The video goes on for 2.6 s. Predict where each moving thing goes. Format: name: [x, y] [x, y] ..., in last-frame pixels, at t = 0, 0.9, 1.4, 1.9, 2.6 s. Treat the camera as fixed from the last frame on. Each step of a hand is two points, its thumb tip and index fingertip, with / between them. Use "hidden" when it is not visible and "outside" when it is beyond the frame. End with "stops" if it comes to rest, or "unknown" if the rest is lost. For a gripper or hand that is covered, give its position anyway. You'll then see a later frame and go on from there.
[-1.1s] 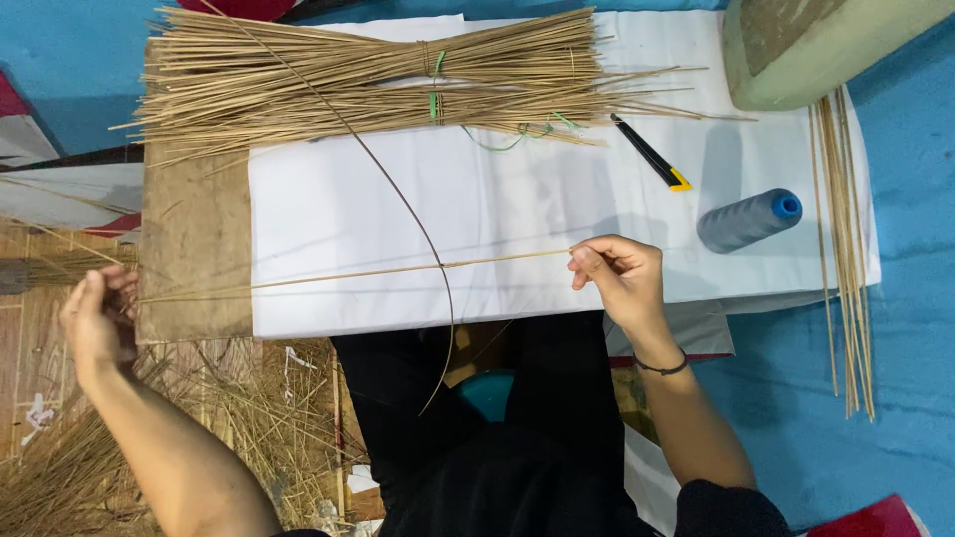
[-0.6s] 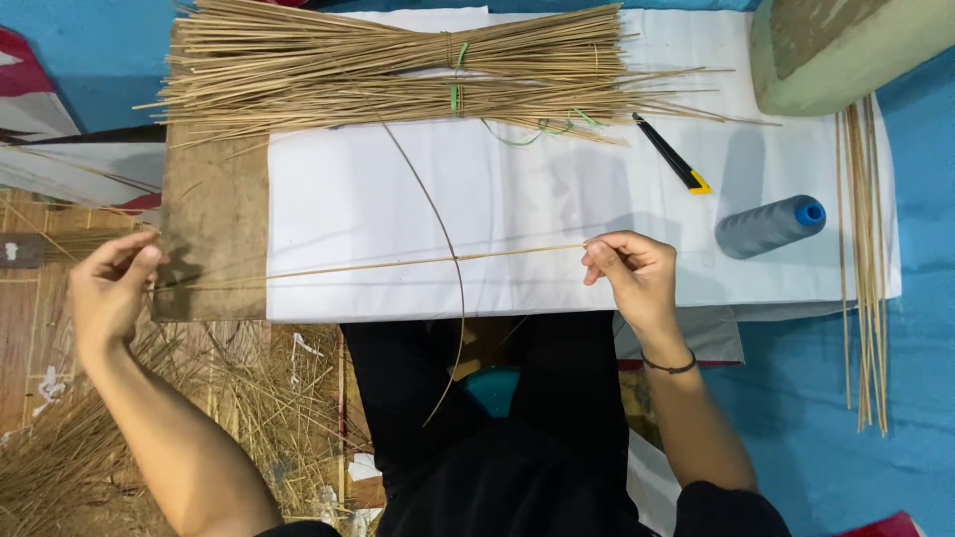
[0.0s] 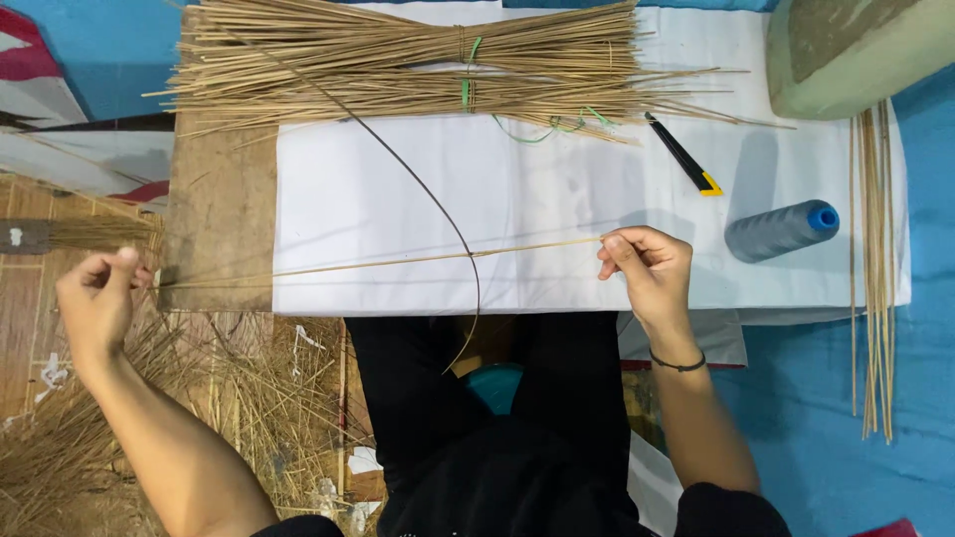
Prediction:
tied bamboo cross kite frame: [472, 255] [445, 267] [422, 280] [383, 285] [386, 288]
left hand: [135, 249]/[145, 269] [117, 327]/[117, 325] [31, 277]/[33, 282] [517, 268]/[513, 264] [507, 283]/[517, 269]
right hand: [610, 237]/[604, 243] [580, 245]/[573, 253] [568, 246]/[562, 255] [565, 250]/[550, 255] [543, 284]/[547, 286]

